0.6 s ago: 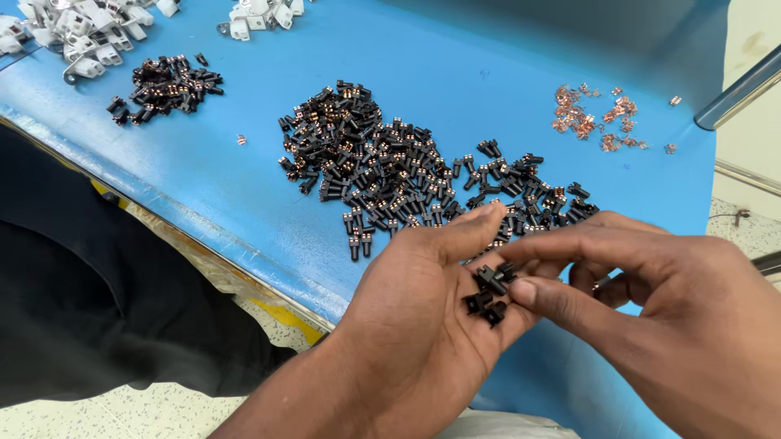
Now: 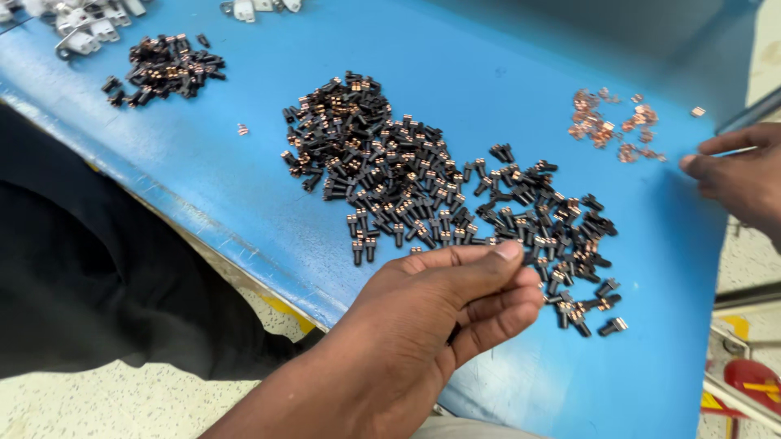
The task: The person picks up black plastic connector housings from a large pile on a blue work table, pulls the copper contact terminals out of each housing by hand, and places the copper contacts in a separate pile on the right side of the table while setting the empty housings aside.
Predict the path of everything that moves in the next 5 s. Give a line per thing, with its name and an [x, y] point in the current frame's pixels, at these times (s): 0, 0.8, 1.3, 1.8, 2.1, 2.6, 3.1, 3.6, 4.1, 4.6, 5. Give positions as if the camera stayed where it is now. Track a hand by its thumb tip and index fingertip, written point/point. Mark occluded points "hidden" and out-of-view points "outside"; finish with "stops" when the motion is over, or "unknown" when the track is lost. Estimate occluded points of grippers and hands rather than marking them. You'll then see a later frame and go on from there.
black plastic connector housing: [543, 289] [607, 267] [622, 271] [586, 294] [624, 268] stops
black plastic connector housing: hidden hidden hidden hidden hidden [592, 198] hidden hidden hidden [627, 251] [609, 255]
black plastic connector housing: hidden hidden hidden hidden hidden hidden [555, 250] [559, 266] [558, 264] hidden hidden
small copper contact: [674, 210] [644, 245] [620, 270] [625, 263] stops
small copper contact: [660, 156] [660, 156] [660, 156] [660, 156] [660, 156] [661, 162] [655, 243] [619, 262] [616, 257] [614, 252] [612, 247]
left hand: [501, 250]/[514, 273] [564, 256]/[591, 263] [589, 273]/[608, 265] [536, 292]/[566, 297] [443, 246]/[454, 249] [541, 225]/[571, 246] [583, 259]/[585, 263] [596, 277]/[598, 274] [577, 281]/[569, 278] [519, 234]/[537, 262] [516, 221]/[537, 254]
right hand: [678, 162]/[696, 155] [682, 233]/[636, 228] [652, 244]/[611, 240] [609, 282]/[601, 279] [654, 225]/[654, 231] [667, 174]/[675, 165] [671, 247]/[656, 230] [639, 276]/[625, 246] [628, 286]/[600, 261] [631, 246]/[633, 249] [665, 168]/[665, 154]

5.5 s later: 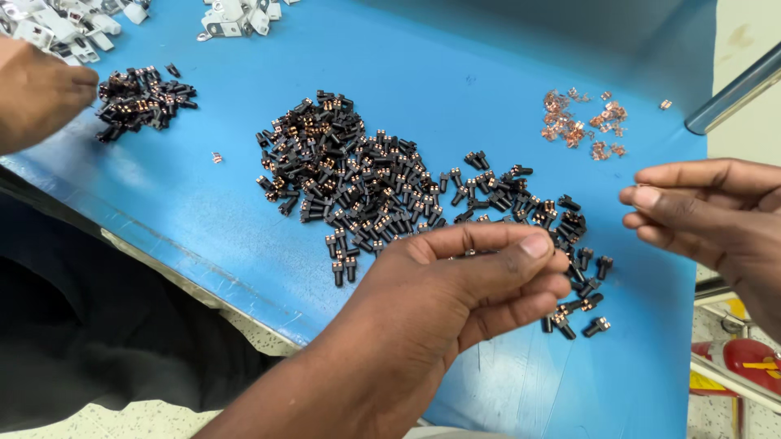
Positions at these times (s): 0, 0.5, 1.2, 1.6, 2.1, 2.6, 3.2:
black plastic connector housing: hidden [554, 246] [554, 240] [554, 236] [571, 236] [589, 237] [589, 237]
black plastic connector housing: hidden hidden [473, 314] [485, 302] [486, 279] [487, 261] [507, 248]
small copper contact: [638, 187] [566, 244] hidden hidden hidden [593, 229] [593, 229]
small copper contact: [617, 150] [617, 150] [617, 150] [617, 150] [617, 150] [617, 150] [610, 184]
left hand: [533, 239]/[545, 253] [533, 249]/[561, 259] [516, 244]/[537, 255] [524, 233]/[549, 241] [524, 267]/[533, 293] [463, 240]/[495, 261] [492, 226]/[512, 255]
right hand: [657, 193]/[653, 184] [590, 259]/[583, 232] [568, 273]/[547, 225] [580, 230]/[561, 184] [585, 271]/[572, 259] [635, 161]/[642, 148] [636, 200]/[645, 192]

